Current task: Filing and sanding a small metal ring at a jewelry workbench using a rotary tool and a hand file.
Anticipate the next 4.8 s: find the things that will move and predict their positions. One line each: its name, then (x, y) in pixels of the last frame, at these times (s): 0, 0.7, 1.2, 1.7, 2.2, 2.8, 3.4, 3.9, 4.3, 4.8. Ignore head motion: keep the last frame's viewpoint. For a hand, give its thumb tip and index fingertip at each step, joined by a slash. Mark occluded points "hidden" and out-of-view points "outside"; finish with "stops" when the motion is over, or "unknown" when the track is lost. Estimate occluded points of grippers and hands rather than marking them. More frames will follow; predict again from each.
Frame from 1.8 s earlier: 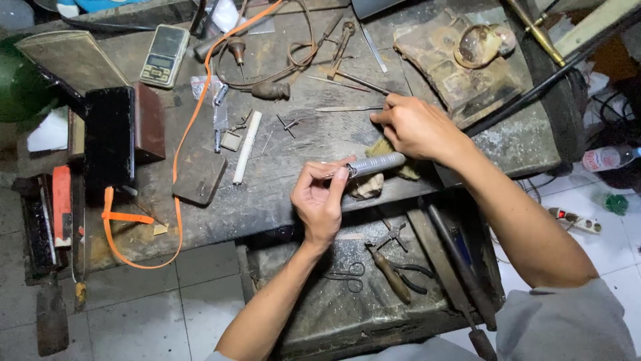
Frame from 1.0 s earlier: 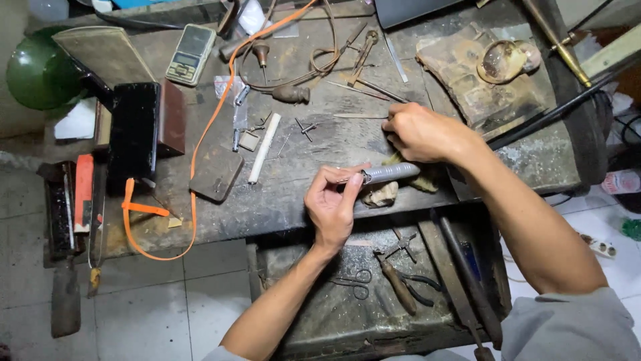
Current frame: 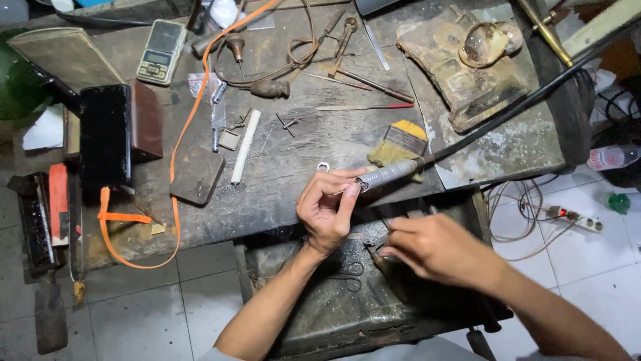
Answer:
silver rotary tool handpiece: (388, 174) (421, 212) (375, 163) (373, 162) (374, 162) (381, 167) (468, 176) (456, 160) (456, 154) (444, 149)
small silver ring: (322, 167) (322, 167) (322, 167) (322, 167) (322, 167) (322, 167) (322, 167) (331, 161) (328, 134) (335, 194)
left hand: (360, 182)/(350, 194) (403, 242)/(397, 242) (336, 163)/(330, 176) (336, 163)/(327, 174) (336, 163)/(328, 174) (339, 168)/(333, 182) (352, 237)/(341, 257) (344, 166)/(336, 150) (334, 136)/(328, 133) (341, 187)/(334, 183)
right hand: (389, 248)/(401, 253) (372, 147)/(352, 141) (393, 231)/(386, 201) (379, 231)/(370, 212) (373, 227)/(363, 209) (399, 201)/(403, 220) (445, 170)/(468, 161) (429, 152)/(453, 142) (435, 148)/(455, 139) (428, 148)/(447, 136)

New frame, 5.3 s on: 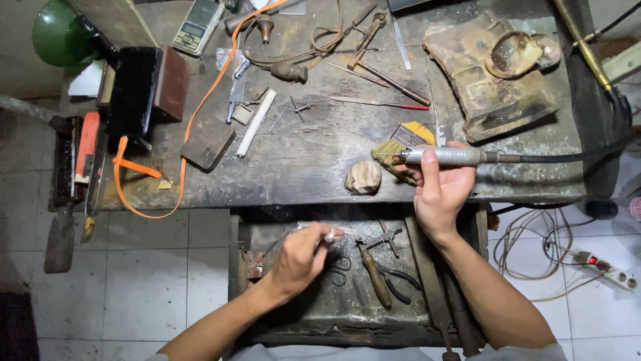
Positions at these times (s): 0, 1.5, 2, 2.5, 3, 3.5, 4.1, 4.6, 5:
silver rotary tool handpiece: (445, 156) (429, 156) (419, 157) (442, 155) (447, 164) (442, 169) (436, 168) stops
small silver ring: (330, 236) (322, 164) (333, 161) (343, 159) (370, 158) stops
white wax candle: (256, 122) (317, 138) (343, 149) (268, 112) stops
left hand: (331, 241)/(332, 239) (316, 166)/(317, 153) (338, 177)/(341, 164) (341, 164)/(347, 149) (368, 161)/(372, 151) (368, 161)/(367, 159) (372, 163)/(369, 159) stops
right hand: (428, 151)/(449, 143) (403, 151)/(426, 144) (401, 155)/(425, 148) (430, 143)/(446, 135) (439, 157)/(456, 152) (441, 162)/(463, 158) (421, 163)/(446, 161) (419, 161)/(446, 160) (407, 163)/(444, 162)

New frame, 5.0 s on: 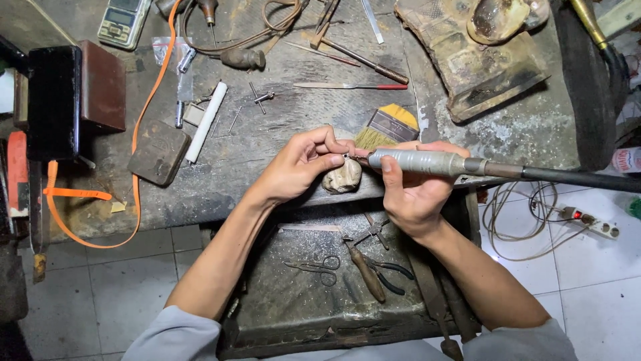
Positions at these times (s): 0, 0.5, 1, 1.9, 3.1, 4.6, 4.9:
silver rotary tool handpiece: (416, 161) (414, 164) (411, 162) (406, 162) (405, 167) (438, 166) (450, 148)
right hand: (387, 157)/(428, 153) (379, 160)/(420, 150) (376, 158)/(421, 145) (372, 159)/(390, 149) (370, 160)/(388, 150) (410, 156)/(424, 145) (431, 141)/(434, 133)

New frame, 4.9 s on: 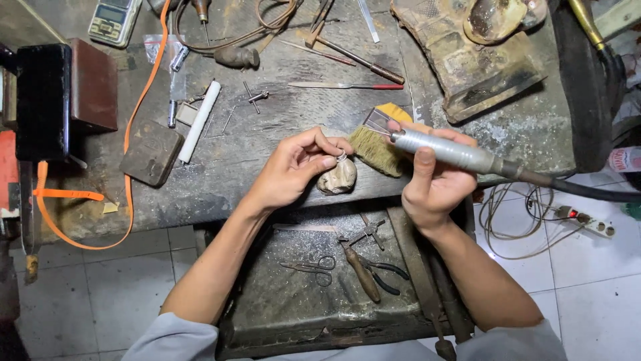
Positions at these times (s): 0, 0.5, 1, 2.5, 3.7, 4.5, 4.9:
silver rotary tool handpiece: (444, 151) (444, 149) (452, 59) (450, 50) stops
thin metal needle file: (319, 53) (319, 53) (319, 53) (319, 53) hidden hidden (391, 169)
left hand: (336, 160)/(339, 153) (336, 163)/(335, 134) (335, 169)/(323, 136) (345, 161)/(348, 150) (334, 163)/(343, 151) stops
right hand: (424, 144)/(428, 135) (422, 143)/(419, 133) (451, 61)/(440, 46) (412, 158)/(393, 150) (390, 197)/(374, 183) (329, 171)/(326, 169) (371, 162)/(375, 160)

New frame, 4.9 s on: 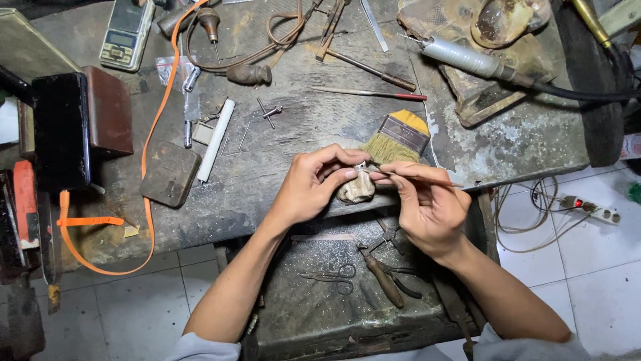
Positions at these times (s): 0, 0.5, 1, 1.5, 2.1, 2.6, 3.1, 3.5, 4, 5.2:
thin metal needle file: (416, 178) (415, 177) (420, 172) (423, 159) (437, 172) (428, 174) (426, 153) (422, 156) (421, 155) (415, 175)
left hand: (357, 172)/(359, 165) (360, 173)/(360, 166) (359, 173)/(358, 168) (360, 173)/(355, 173) (361, 172)/(359, 165) (358, 172)/(347, 149) (358, 174)/(349, 154) (360, 173)/(352, 154) (359, 170)/(358, 151) (355, 158)/(355, 147)
right hand: (397, 173)/(400, 172) (395, 171)/(395, 172) (391, 167)/(392, 170) (403, 162)/(403, 160) (417, 170)/(421, 167) (404, 174)/(408, 169) (402, 158)/(405, 151) (399, 161)/(401, 154) (401, 157)/(404, 154) (392, 167)/(402, 171)

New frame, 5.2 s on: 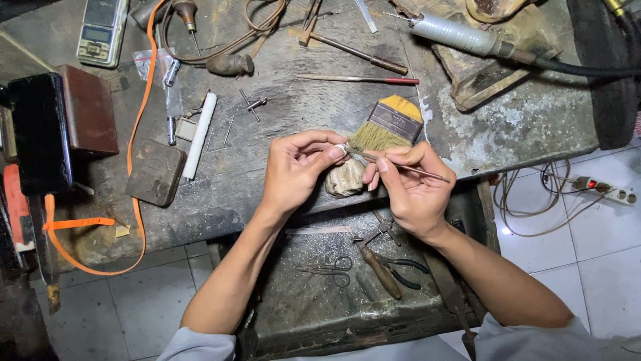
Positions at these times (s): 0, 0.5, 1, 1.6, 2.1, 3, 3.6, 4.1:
small silver ring: (342, 149) (343, 145) (338, 145) (339, 147) (337, 145) (340, 147) (334, 135) (329, 139)
thin metal needle file: (403, 166) (413, 157) (406, 155) (404, 151) (401, 152) (404, 150) (404, 148) (412, 148)
left hand: (342, 149)/(343, 138) (343, 148)/(342, 135) (343, 152)/(330, 121) (347, 157)/(338, 134) (344, 155)/(330, 121) (350, 154)/(339, 134) (341, 146)/(332, 123) (338, 149)/(330, 129)
right hand: (381, 158)/(391, 162) (395, 153)/(401, 153) (392, 152)/(399, 149) (391, 149)/(396, 144) (392, 150)/(397, 145) (391, 148)/(397, 142) (391, 146)/(391, 141) (401, 146)/(404, 140)

